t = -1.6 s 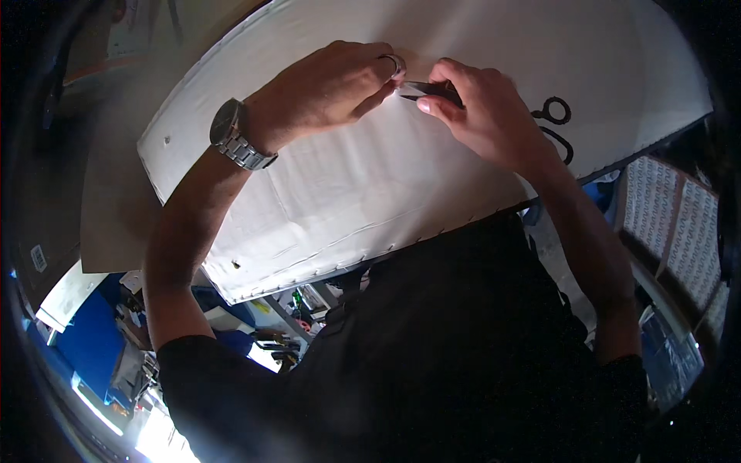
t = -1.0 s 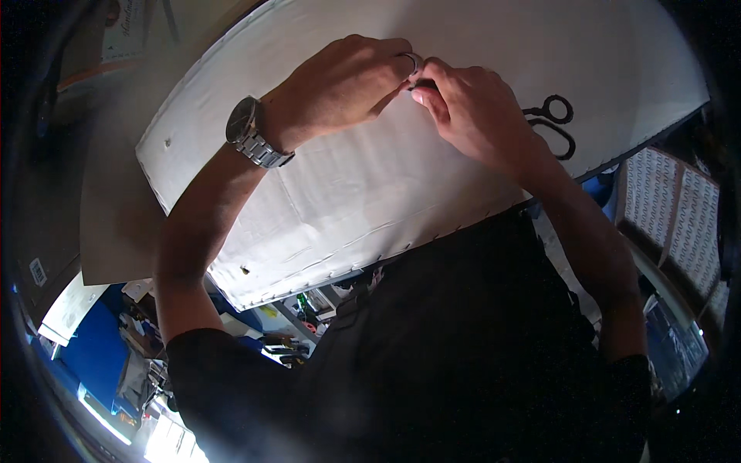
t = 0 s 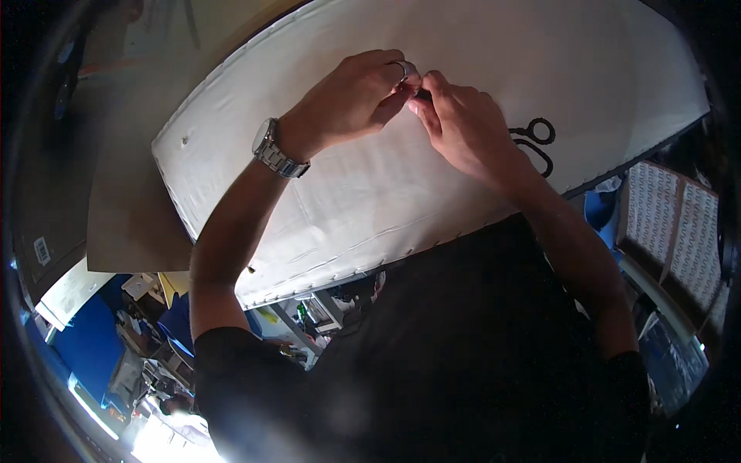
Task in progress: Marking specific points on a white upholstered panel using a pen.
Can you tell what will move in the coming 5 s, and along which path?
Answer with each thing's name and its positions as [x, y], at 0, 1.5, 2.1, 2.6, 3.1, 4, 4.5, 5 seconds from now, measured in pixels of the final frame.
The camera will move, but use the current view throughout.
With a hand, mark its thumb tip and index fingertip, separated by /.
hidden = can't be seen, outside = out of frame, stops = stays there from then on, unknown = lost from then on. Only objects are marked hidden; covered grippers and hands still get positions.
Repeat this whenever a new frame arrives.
black-handled scissors: [496, 127] [604, 49] [619, 47] [633, 44] [634, 82] [612, 125] [626, 112] [602, 132]
left hand: [404, 91]/[414, 84] [574, 111]/[579, 74] [584, 115]/[577, 81] [585, 116]/[585, 80] [585, 116]/[580, 86] [580, 117]/[580, 85] [580, 118]/[582, 81] [568, 98]/[563, 85]
right hand: [414, 107]/[431, 100] [568, 60]/[565, 41] [577, 56]/[568, 45] [584, 60]/[583, 43] [580, 77]/[585, 70] [578, 71]/[582, 72] stops

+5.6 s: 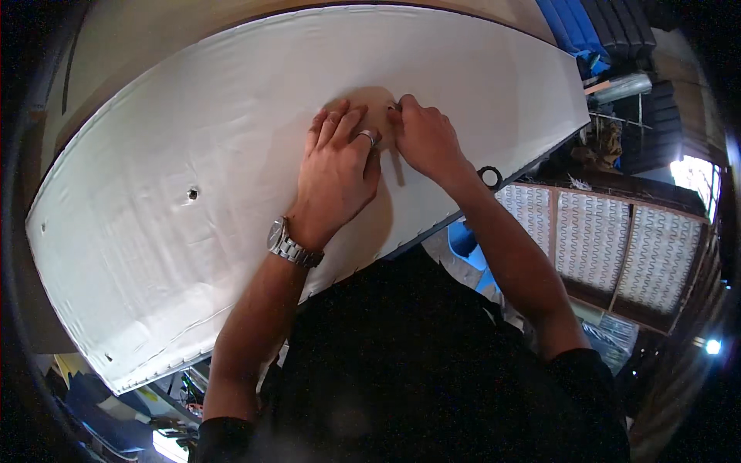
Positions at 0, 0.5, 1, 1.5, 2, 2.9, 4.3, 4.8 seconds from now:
black-handled scissors: [452, 156] [459, 106] [426, 58] [385, 48] [385, 67] [415, 33] [433, 93] [541, 137]
left hand: [370, 153]/[372, 137] [365, 154]/[373, 130] [355, 167]/[347, 126] [368, 160]/[378, 131] [373, 154]/[381, 132] [365, 114]/[363, 111] [367, 116]/[373, 108] [303, 164]/[301, 144]
right hand: [392, 115]/[406, 114] [397, 106]/[394, 94] [381, 101]/[377, 93] [373, 97]/[366, 90] [380, 95]/[374, 91] [389, 85]/[372, 80] [377, 116]/[377, 106] [526, 97]/[524, 105]

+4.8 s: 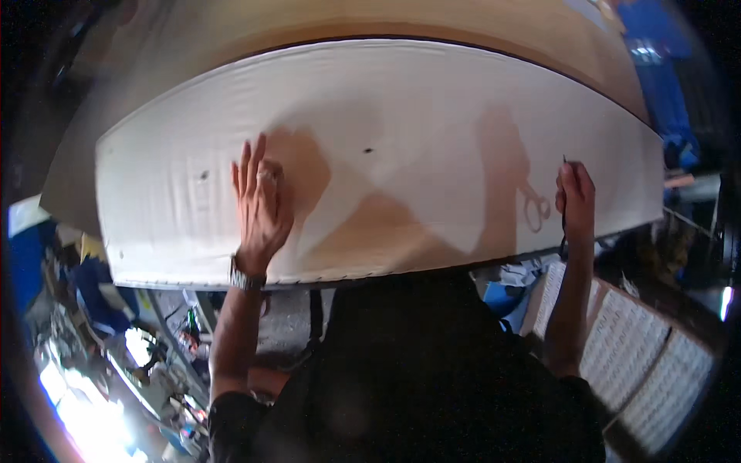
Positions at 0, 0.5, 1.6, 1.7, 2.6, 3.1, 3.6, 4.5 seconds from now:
black-handled scissors: [565, 214] [598, 248] [574, 94] [576, 93] [576, 101] [562, 145] [562, 137] [567, 133]
left hand: [284, 183]/[284, 167] [528, 303]/[529, 290] [559, 175]/[559, 135] [559, 175]/[558, 135] [560, 175]/[560, 137] [514, 92]/[518, 91] [497, 81]/[505, 79] [498, 86]/[507, 82]
right hand: [557, 162]/[554, 171] [598, 212]/[598, 217] [528, 95]/[531, 87] [529, 95]/[532, 87] [525, 95]/[532, 90] [527, 95]/[532, 101] [523, 96]/[530, 108] [529, 101]/[535, 99]

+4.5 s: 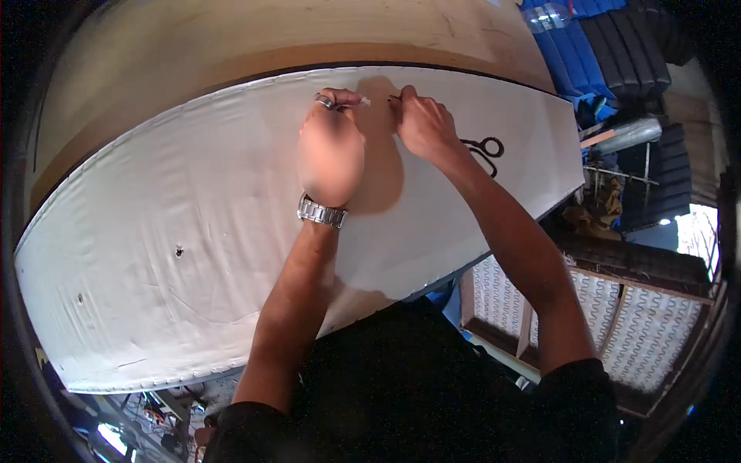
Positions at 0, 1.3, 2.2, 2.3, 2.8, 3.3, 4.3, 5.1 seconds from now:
black-handled scissors: [452, 139] [417, 49] [425, 40] [428, 48] [418, 57] [449, 98] [482, 131] [529, 216]
left hand: [342, 109]/[353, 101] [346, 127]/[345, 96] [371, 111]/[374, 100] [372, 111]/[374, 106] [369, 112]/[371, 105] [370, 106]/[371, 99] [357, 126]/[358, 115] [456, 290]/[459, 278]
right hand: [398, 111]/[406, 106] [392, 84]/[381, 86] [401, 78]/[388, 73] [407, 86]/[388, 78] [389, 91]/[375, 85] [394, 111]/[397, 96] [446, 114]/[449, 109] [519, 189]/[514, 191]

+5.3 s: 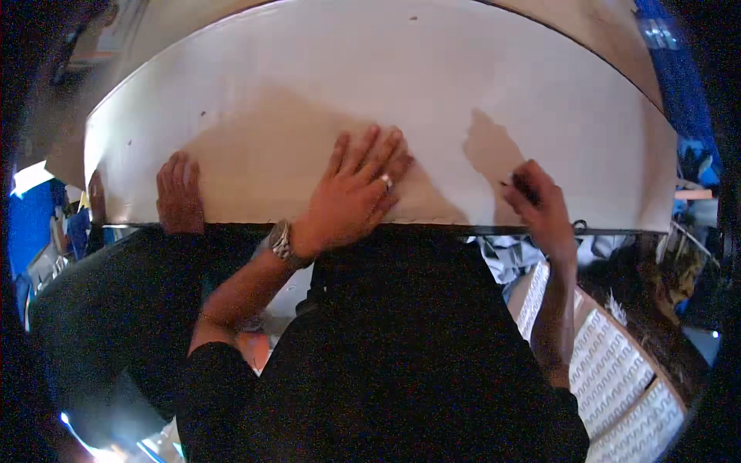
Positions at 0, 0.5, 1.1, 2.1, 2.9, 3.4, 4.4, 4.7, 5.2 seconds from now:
black-handled scissors: [549, 215] [502, 209] [508, 188] [466, 250] [449, 255] [443, 265] [504, 200] [480, 145] [418, 72]
left hand: [393, 193]/[407, 153] [398, 227]/[421, 209] [403, 228]/[422, 210] [390, 226]/[404, 219] [379, 226]/[397, 216] [381, 227]/[399, 217] [366, 218]/[369, 206] [294, 269]/[285, 275] [369, 279]/[357, 267]
right hand: [505, 188]/[513, 181] [436, 186]/[456, 174] [431, 185]/[437, 163] [442, 184]/[459, 196] [442, 216]/[448, 212] [434, 212]/[452, 207] [448, 185]/[446, 176] [424, 161]/[417, 154] [410, 128]/[396, 132]

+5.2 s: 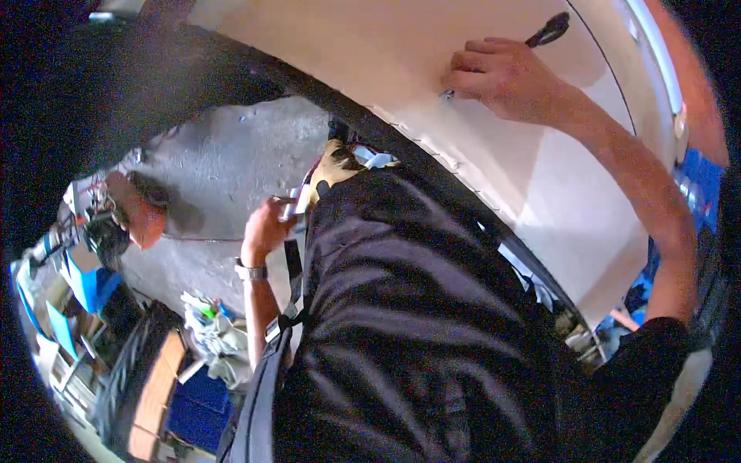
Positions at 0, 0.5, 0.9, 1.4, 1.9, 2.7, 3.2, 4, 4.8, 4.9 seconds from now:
black-handled scissors: [519, 50] [534, 71] [545, 88] [532, 82] [530, 86] [492, 186] [495, 209] [479, 201] [500, 223] [514, 273]
left hand: [296, 218]/[290, 200] [299, 155]/[293, 134] [426, 94]/[427, 91] [429, 92]/[439, 82] [423, 92]/[430, 84] [447, 77]/[459, 72] [444, 100]/[450, 95] [433, 90]/[441, 88] [453, 26]/[471, 21] [430, 75]/[440, 72]
right hand: [464, 91]/[449, 83] [445, 77]/[440, 80] [487, 94]/[475, 80] [469, 95]/[462, 81] [464, 99]/[453, 80] [443, 121]/[468, 120] [455, 146]/[482, 143] [441, 132]/[468, 128] [495, 176]/[506, 183] [516, 242]/[519, 249]

